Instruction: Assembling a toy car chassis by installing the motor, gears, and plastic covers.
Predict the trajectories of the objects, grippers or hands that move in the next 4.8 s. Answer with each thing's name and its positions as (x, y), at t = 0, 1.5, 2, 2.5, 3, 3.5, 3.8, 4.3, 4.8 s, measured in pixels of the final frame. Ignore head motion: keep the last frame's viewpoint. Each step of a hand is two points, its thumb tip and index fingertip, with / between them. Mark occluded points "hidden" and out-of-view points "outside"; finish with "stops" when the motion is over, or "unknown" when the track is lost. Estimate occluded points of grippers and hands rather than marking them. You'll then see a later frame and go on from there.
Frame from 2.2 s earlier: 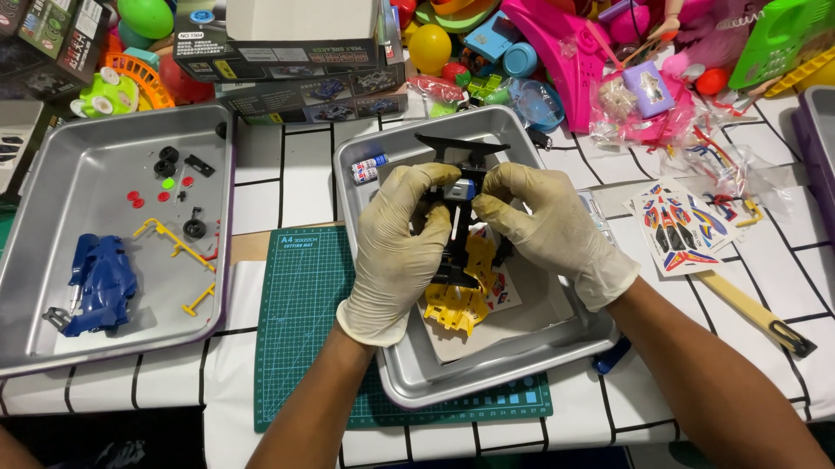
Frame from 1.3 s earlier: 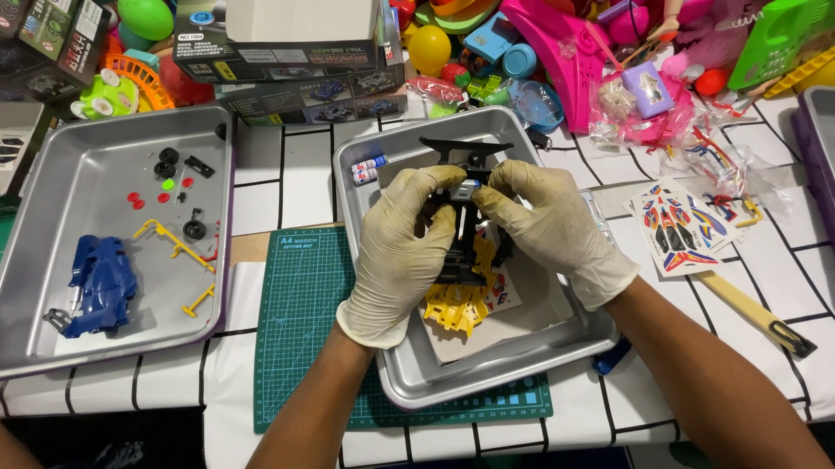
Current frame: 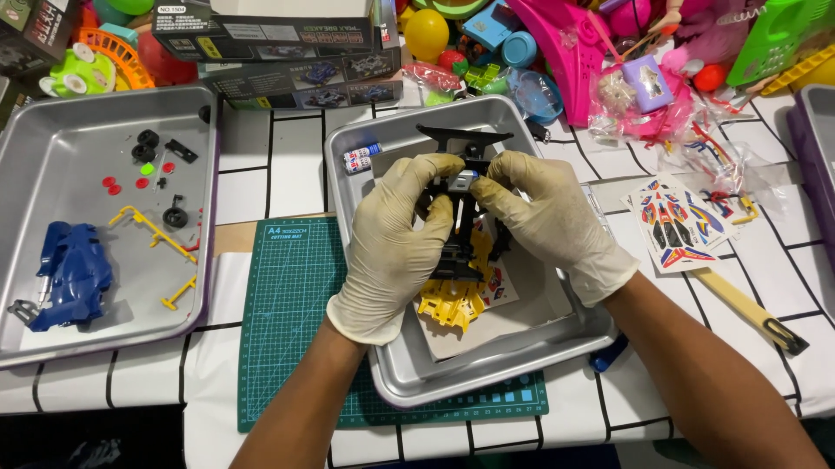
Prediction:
black toy car chassis with motor: (459, 208) (457, 210) (457, 209) (464, 206) (448, 215) (405, 186) (400, 181) stops
yellow toy car body shell: (455, 292) (455, 292) (455, 292) (455, 292) (455, 292) (455, 292) (451, 275) (453, 273) (458, 272)
left hand: (440, 193)/(462, 158) (436, 198)/(461, 163) (438, 199)/(461, 164) (445, 198)/(461, 152) (451, 187)/(416, 155) (394, 156)/(370, 131) (384, 151)/(360, 127) (376, 146)/(353, 133) (379, 151)/(360, 127)
right hand: (470, 177)/(487, 195) (469, 184)/(481, 194) (474, 182)/(483, 189) (472, 177)/(486, 193) (476, 174)/(478, 190) (502, 227)/(496, 209) (501, 236)/(500, 221) (494, 222)/(486, 215) (477, 236)/(483, 214)

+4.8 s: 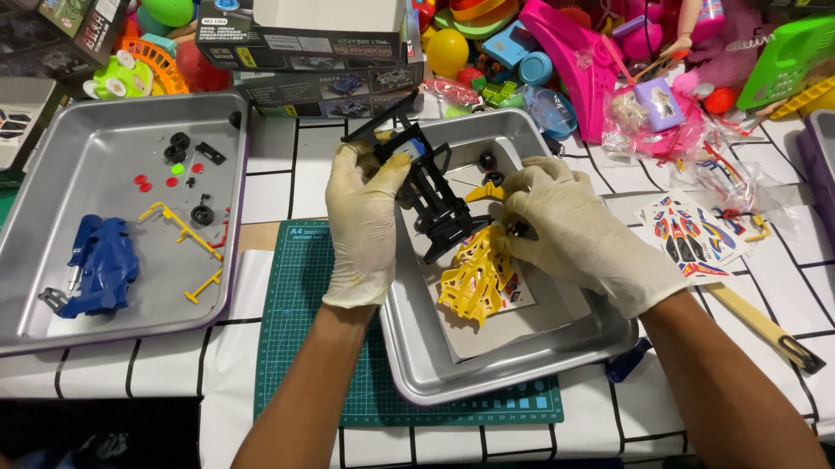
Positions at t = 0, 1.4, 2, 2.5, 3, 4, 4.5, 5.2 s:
black toy car chassis with motor: (421, 182) (409, 169) (386, 184) (383, 182) (374, 182) (379, 178) (426, 197) (405, 208)
yellow toy car body shell: (478, 275) (478, 272) (478, 272) (478, 272) (478, 272) (450, 237) (459, 238) (459, 238)
small yellow spoiler piece: (484, 193) (484, 193) (480, 195) (492, 212) stops
left hand: (407, 154)/(389, 131) (399, 145)/(377, 129) (365, 143)/(355, 131) (364, 146)/(351, 134) (376, 150)/(361, 136) (395, 151)/(379, 135) (430, 166)/(403, 139) (403, 178)/(376, 164)
right hand: (494, 242)/(501, 221) (522, 179)/(520, 167) (517, 200)/(489, 195) (486, 190)/(488, 181) (494, 192)/(499, 181) (488, 283)/(494, 264) (501, 258)/(505, 243) (499, 242)/(500, 234)

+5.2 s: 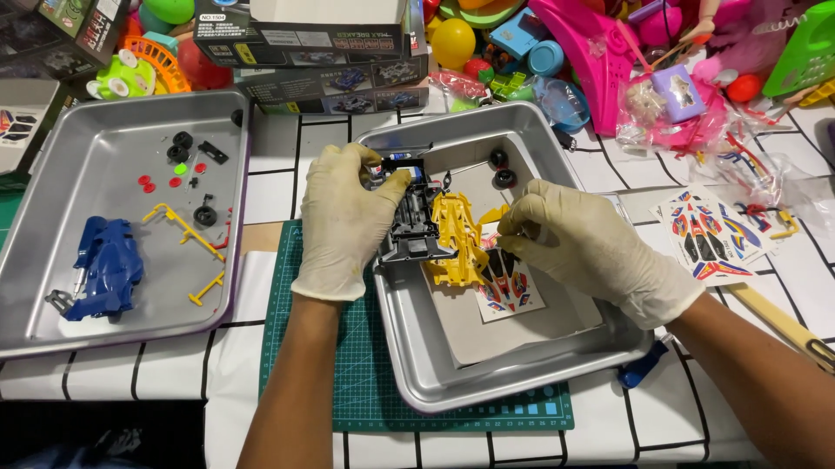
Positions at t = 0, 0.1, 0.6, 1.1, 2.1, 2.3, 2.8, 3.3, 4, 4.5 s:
black toy car chassis with motor: (410, 210) (412, 209) (418, 184) stops
small green gear: hidden hidden (517, 215) (485, 191) (502, 201) (502, 202) (505, 204) (511, 204) (520, 203) hidden
thin metal axle: hidden hidden hidden hidden (507, 208) (507, 208) (512, 211) (513, 214) (523, 209) (520, 242)
left hand: (408, 177)/(380, 164) (403, 172)/(375, 161) (516, 223)/(509, 211) (474, 196)/(474, 197) (492, 204)/(493, 206) (493, 205)/(493, 206) (507, 215)/(499, 205) (506, 215)/(503, 207) (514, 221)/(512, 203) (520, 239)/(516, 259)
right hand: (507, 244)/(508, 236) (507, 236)/(510, 229) (516, 211)/(521, 214) (527, 215)/(529, 206) (523, 218)/(517, 196) (525, 216)/(517, 198) (533, 208)/(519, 202) (529, 210)/(524, 202) (536, 208)/(536, 198) (533, 240)/(527, 227)

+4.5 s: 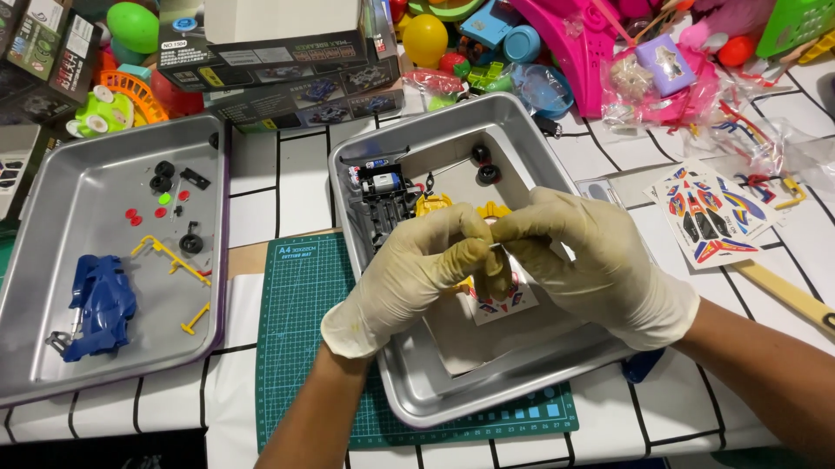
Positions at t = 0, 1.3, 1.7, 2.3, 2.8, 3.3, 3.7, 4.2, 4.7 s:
thin metal axle: (494, 245) hidden (499, 223) (502, 226) (502, 225) (504, 224) (502, 220) (497, 225) (494, 221)
left hand: (484, 247)/(488, 265) (490, 238)/(488, 207) (493, 231)/(489, 213) (498, 234)/(497, 218) (497, 234)/(502, 212) (497, 238)/(499, 216) (492, 231)/(495, 205) (505, 239)/(498, 205) (489, 235)/(493, 212)
right hand: (509, 241)/(500, 229) (517, 212)/(515, 203) (515, 217)/(508, 208) (521, 220)/(514, 219) (516, 220)/(513, 208) (520, 221)/(519, 214) (508, 231)/(513, 208) (511, 221)/(508, 214) (507, 222)/(507, 211)

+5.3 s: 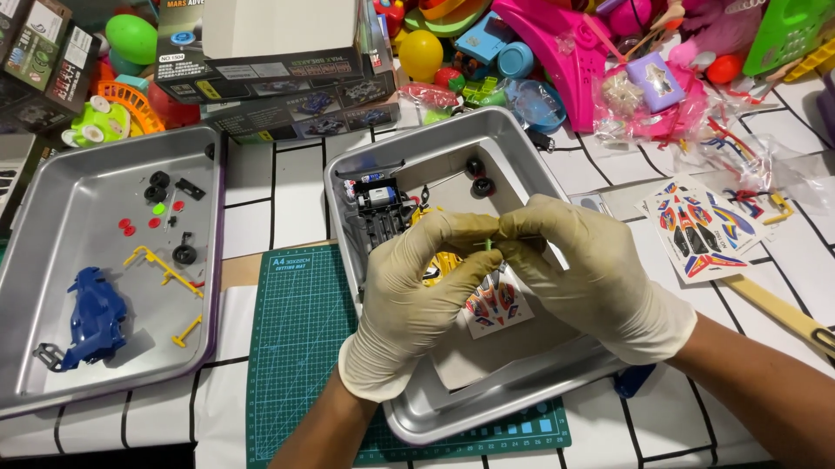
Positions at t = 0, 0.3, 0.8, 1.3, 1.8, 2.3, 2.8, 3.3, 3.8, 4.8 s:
black toy car chassis with motor: (382, 215) (382, 215) (385, 230) (394, 218) (472, 241) (473, 250) (467, 258) (470, 262) (469, 260) (481, 253)
small green gear: (488, 244) (469, 228) (466, 210) (465, 210) (476, 193) (469, 199) (469, 204) (461, 215) (461, 213) (461, 208)
thin metal axle: (482, 229) (480, 227) (476, 210) (476, 209) (485, 193) (475, 199) (470, 205) (463, 215) (467, 214) hidden
left hand: (497, 254)/(492, 225) (479, 238)/(474, 207) (384, 201)/(341, 172) (390, 202)/(351, 145) (471, 238)/(439, 183) (470, 231)/(456, 183) (479, 226)/(462, 174) (471, 222)/(472, 195) (470, 223)/(470, 194) (472, 235)/(473, 179)
right hand: (503, 239)/(506, 226) (498, 224)/(501, 209) (492, 215)/(485, 198) (492, 214)/(488, 198) (503, 200)/(498, 181) (501, 206)/(494, 196) (504, 211)/(492, 198) (504, 222)/(480, 203) (501, 213)/(492, 203) (510, 207)/(499, 198)

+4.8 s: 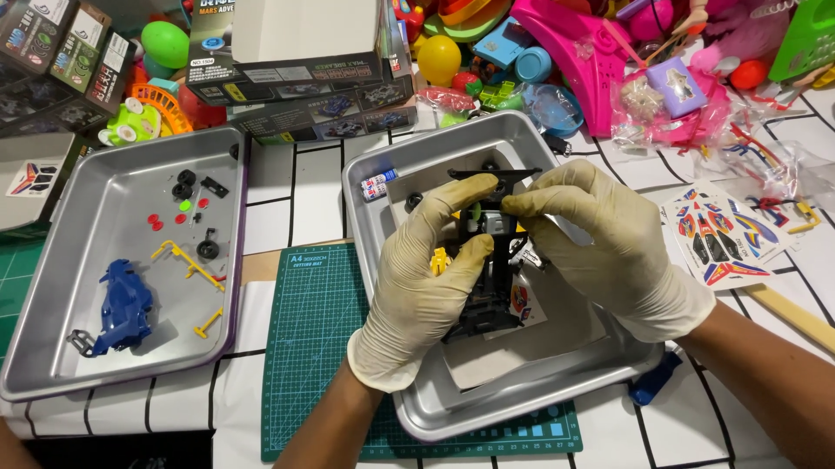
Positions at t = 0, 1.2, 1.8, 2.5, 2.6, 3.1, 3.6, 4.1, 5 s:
black toy car chassis with motor: (493, 254) (491, 248) (493, 251) (498, 251) (500, 252) (502, 253) (515, 246) (508, 246) (503, 247)
left hand: (485, 238)/(487, 183) (485, 235)/(492, 188) (484, 231)/(477, 184) (490, 231)/(489, 184) (492, 235)/(491, 186) (495, 235)/(496, 188) (495, 238)/(496, 185) (467, 216)/(462, 205) (461, 216)/(468, 207)
right hand: (524, 211)/(513, 203) (521, 211)/(526, 193) (541, 196)/(542, 176) (533, 201)/(524, 184) (531, 200)/(518, 172) (531, 205)/(532, 148) (542, 193)/(545, 154) (536, 193)/(531, 175) (531, 203)/(525, 181)

